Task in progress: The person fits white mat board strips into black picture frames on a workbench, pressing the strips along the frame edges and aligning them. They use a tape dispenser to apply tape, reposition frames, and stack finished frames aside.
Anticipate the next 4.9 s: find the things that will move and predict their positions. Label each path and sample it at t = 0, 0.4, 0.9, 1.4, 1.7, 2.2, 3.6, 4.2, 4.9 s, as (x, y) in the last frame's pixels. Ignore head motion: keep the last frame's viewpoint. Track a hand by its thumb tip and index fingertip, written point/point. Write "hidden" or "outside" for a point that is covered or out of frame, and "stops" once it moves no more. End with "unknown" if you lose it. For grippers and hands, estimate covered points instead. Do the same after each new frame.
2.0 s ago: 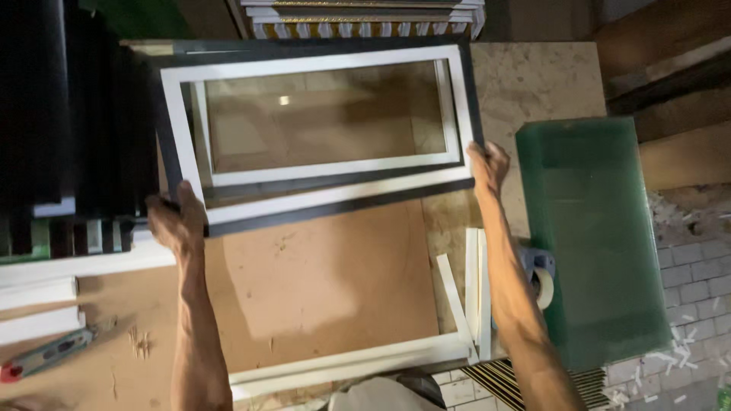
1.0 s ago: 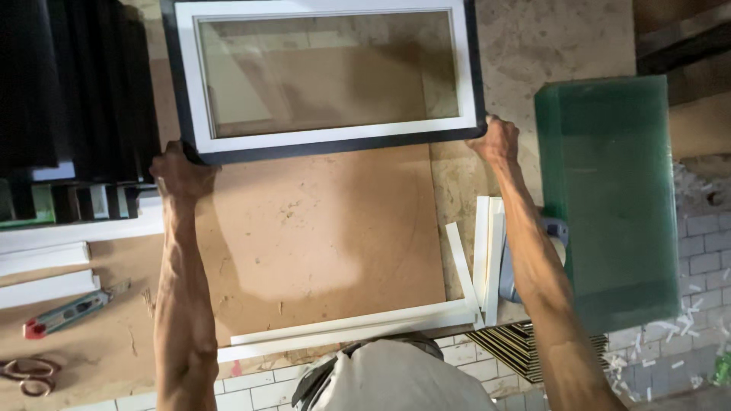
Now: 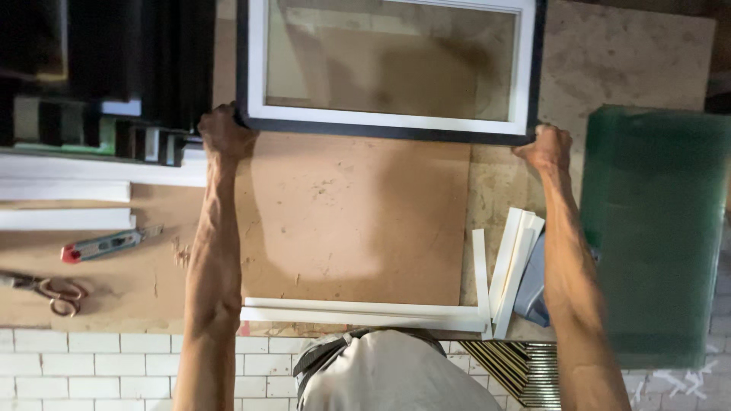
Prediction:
plain black picture frame: hidden hidden hidden hidden hidden hidden (368, 278) (363, 208) (345, 184)
left hand: (258, 113)/(242, 110) (256, 120)/(244, 111) (299, 191)/(278, 173) (403, 305)/(407, 297) (403, 327)/(407, 319) (437, 405)/(447, 396) (222, 251)/(231, 229) (302, 256)/(286, 222) (348, 270)/(345, 255)
right hand: (510, 144)/(532, 135) (506, 142)/(530, 136) (487, 210)/(501, 202) (454, 396)/(458, 389) (512, 410)/(511, 407) (541, 394)/(538, 388) (436, 401)/(454, 382) (448, 295)/(460, 269) (475, 312)/(495, 308)

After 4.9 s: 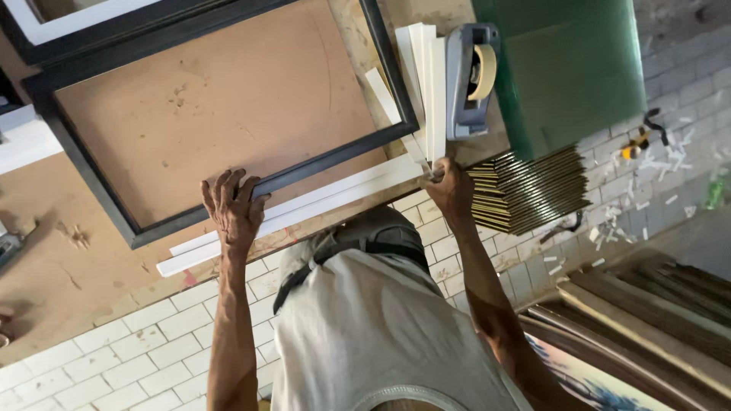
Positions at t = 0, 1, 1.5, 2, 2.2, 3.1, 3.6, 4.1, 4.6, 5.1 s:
clear glass pane: (565, 57) (565, 57) (565, 57) outside outside (297, 114) (239, 100) (241, 99) (232, 112) (233, 112)
left hand: (266, 193)/(256, 181) (287, 213)/(280, 201) (288, 183)/(287, 175) (333, 186)/(333, 181) (337, 178)/(337, 171) (91, 135)/(85, 114) (131, 174)/(99, 176) (148, 179)/(94, 179) (162, 187)/(110, 184) (163, 187)/(114, 184)
right hand: (420, 179)/(437, 165) (473, 154)/(477, 151) (570, 140)/(570, 147) (604, 130)/(594, 133) (636, 133)/(626, 128) (531, 81)/(528, 85) (388, 62)/(389, 43) (380, 61)/(380, 39) (376, 76)/(383, 44) (389, 77)/(392, 44)

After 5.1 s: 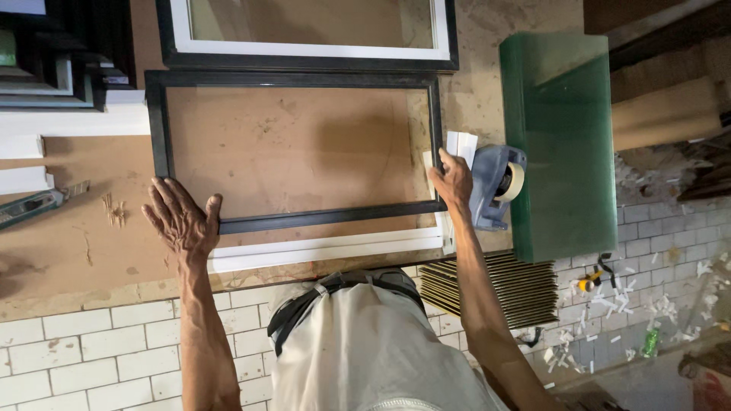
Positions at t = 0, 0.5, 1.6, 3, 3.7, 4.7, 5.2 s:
clear glass pane: (299, 153) (297, 152) (309, 141) (299, 154) (306, 153) stops
left hand: (216, 194)/(168, 178) (219, 195)/(169, 178) (176, 183)/(162, 174) (181, 195)/(165, 182) (309, 269)/(310, 251) (307, 275)/(310, 260) (283, 264)/(281, 244)
right hand: (429, 166)/(438, 143) (431, 190)/(437, 163) (346, 124)/(372, 87) (431, 235)/(436, 216) (453, 245)/(461, 231) (445, 264)/(446, 256) (457, 209)/(456, 215)

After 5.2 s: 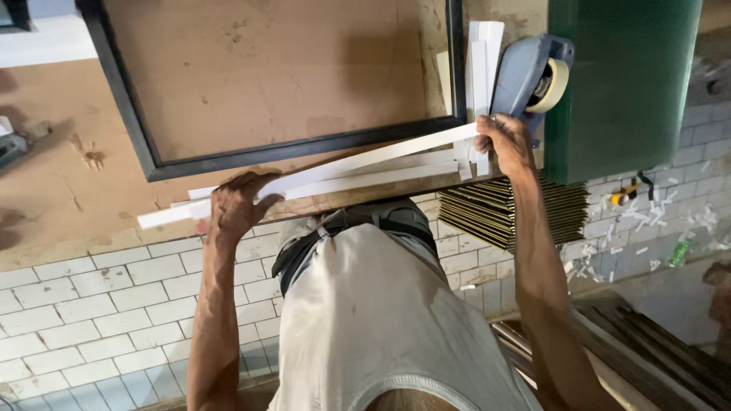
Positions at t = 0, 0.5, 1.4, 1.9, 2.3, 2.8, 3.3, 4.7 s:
long white mat strip: (311, 176) (304, 149) (308, 130) (310, 131) (310, 132) (313, 132) (307, 136) (305, 135)
left hand: (282, 197)/(277, 175) (258, 183)/(251, 163) (206, 164)/(179, 151) (208, 160)/(178, 148) (211, 161)/(181, 146) (210, 164)/(179, 147) (200, 167)/(172, 152) (205, 167)/(203, 160)
right hand: (480, 122)/(477, 129) (474, 79)/(474, 83) (448, 94)/(450, 98) (438, 108)/(461, 97) (443, 110)/(457, 102) (448, 113)/(456, 103) (453, 114)/(457, 106) (404, 135)/(404, 124)

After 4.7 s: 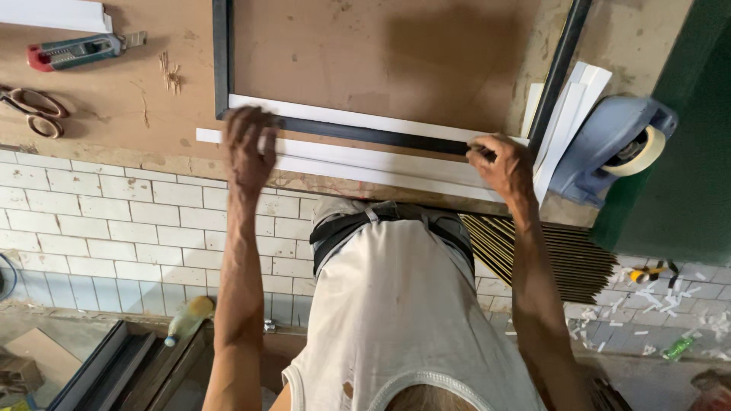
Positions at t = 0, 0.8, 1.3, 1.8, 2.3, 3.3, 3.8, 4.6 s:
long white mat strip: (371, 176) (371, 176) (371, 175) (371, 179) (359, 51) (562, 29) (488, 26) outside
left hand: (273, 122)/(273, 115) (349, 178)/(346, 161) (345, 178)/(347, 163) (340, 184)/(342, 170) (349, 135)/(333, 105) (446, 140)/(451, 141) (319, 46)/(325, 38) outside
right hand: (470, 152)/(474, 142) (445, 189)/(451, 173) (439, 189)/(438, 176) (446, 204)/(450, 185) (429, 156)/(426, 150) (516, 69)/(521, 60) (630, 8)/(627, 0) outside

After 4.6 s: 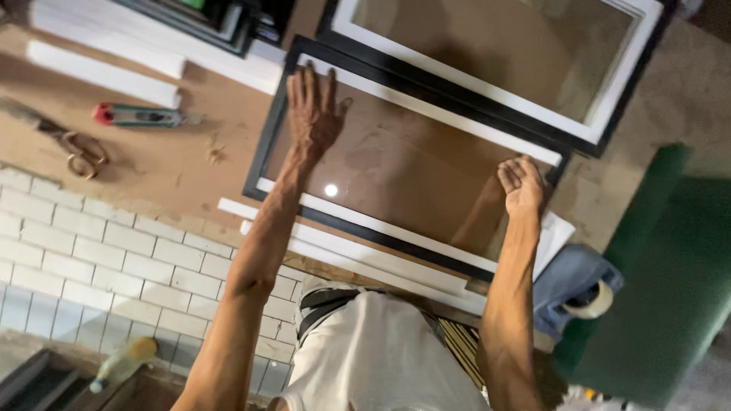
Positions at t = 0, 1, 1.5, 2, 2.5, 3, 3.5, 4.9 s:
short white mat strip: hidden hidden hidden hidden (525, 274) (517, 274) (549, 297) (496, 270)
left hand: (350, 98)/(330, 63) (341, 99)/(314, 65) (340, 103)/(312, 68) (342, 100)/(310, 65) (399, 224)/(405, 204) (415, 259)/(425, 248) (457, 299)/(469, 286) (491, 286)/(484, 280)
right hand: (524, 151)/(521, 150) (509, 179)/(547, 158) (511, 183)/(547, 164) (537, 222)/(577, 208) (509, 322)/(521, 318) (496, 319)/(513, 320) (501, 338)/(500, 330) (529, 334)/(534, 327)

